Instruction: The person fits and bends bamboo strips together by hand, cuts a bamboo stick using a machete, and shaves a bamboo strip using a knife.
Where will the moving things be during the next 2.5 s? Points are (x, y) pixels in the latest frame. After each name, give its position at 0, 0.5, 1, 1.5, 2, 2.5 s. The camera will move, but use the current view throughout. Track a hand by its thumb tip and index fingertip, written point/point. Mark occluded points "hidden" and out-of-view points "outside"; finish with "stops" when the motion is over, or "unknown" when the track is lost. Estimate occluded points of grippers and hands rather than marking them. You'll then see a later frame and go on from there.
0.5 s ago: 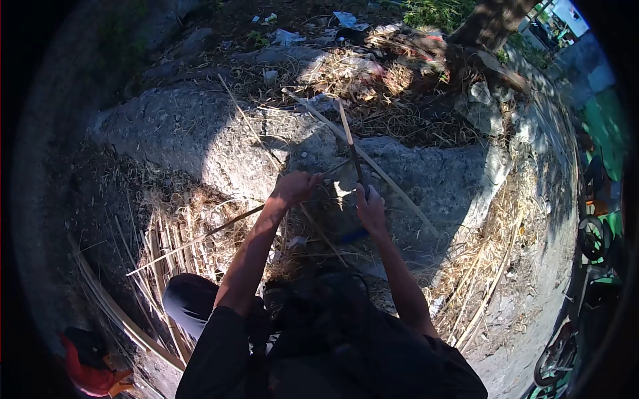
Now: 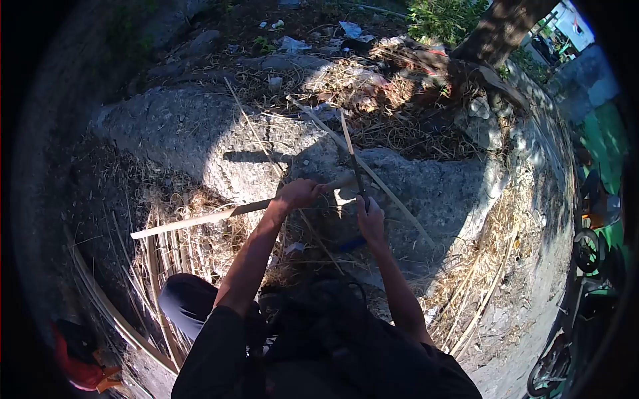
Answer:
long flat bamboo strip: (246, 208) (248, 213) (252, 215) (248, 209) (244, 206) (244, 226)
right hand: (360, 197)/(361, 205) (360, 197)/(364, 203) (364, 195)/(364, 204) (367, 189)/(366, 200) (361, 192)/(366, 196) (359, 194)/(370, 193)

